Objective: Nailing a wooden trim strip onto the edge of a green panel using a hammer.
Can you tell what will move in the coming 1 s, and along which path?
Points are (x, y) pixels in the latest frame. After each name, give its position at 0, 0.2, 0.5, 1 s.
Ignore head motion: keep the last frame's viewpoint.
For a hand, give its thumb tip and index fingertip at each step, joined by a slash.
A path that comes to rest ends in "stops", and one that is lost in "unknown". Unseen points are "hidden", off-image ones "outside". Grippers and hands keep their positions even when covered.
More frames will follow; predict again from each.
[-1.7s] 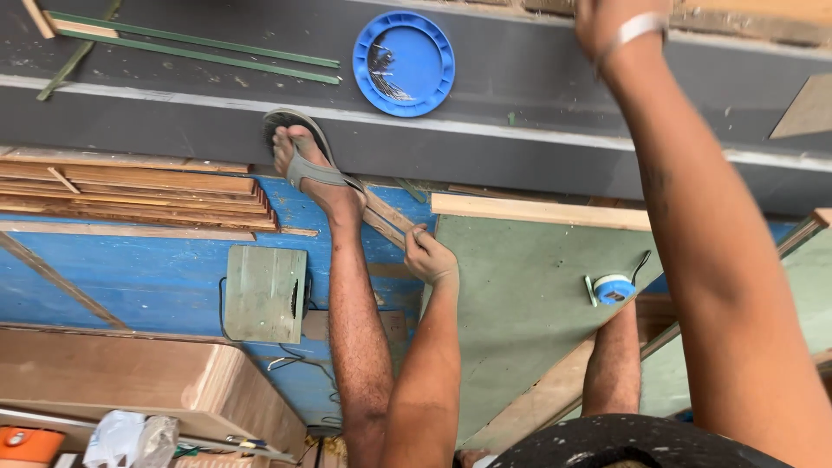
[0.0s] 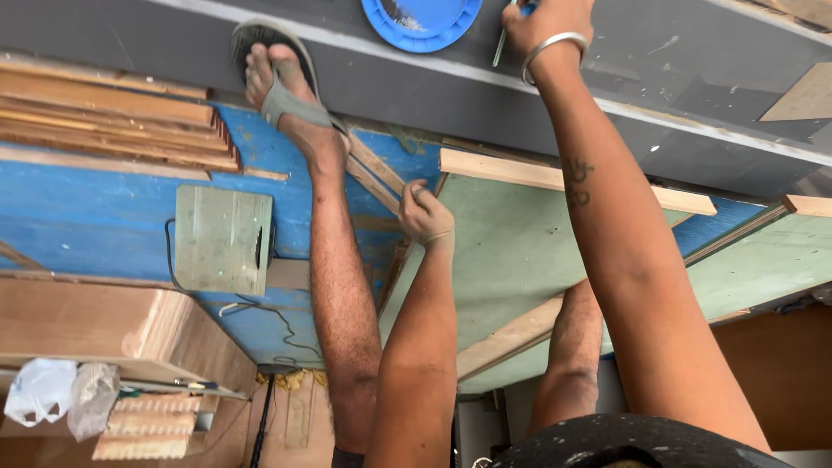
blue tape measure: (525, 7) (513, 26) (537, 20) (537, 20)
green pencil: (502, 39) (483, 19) stops
pair of wooden trim strips: (374, 173) (371, 177) (376, 174) (382, 148)
left hand: (301, 70)/(271, 40) (301, 73)/(272, 44) (303, 73)/(268, 37) (312, 42)/(258, 17)
right hand: (511, 11)/(527, 9) (506, 1)/outside (545, 80)/(554, 79) (562, 201)/(633, 187)

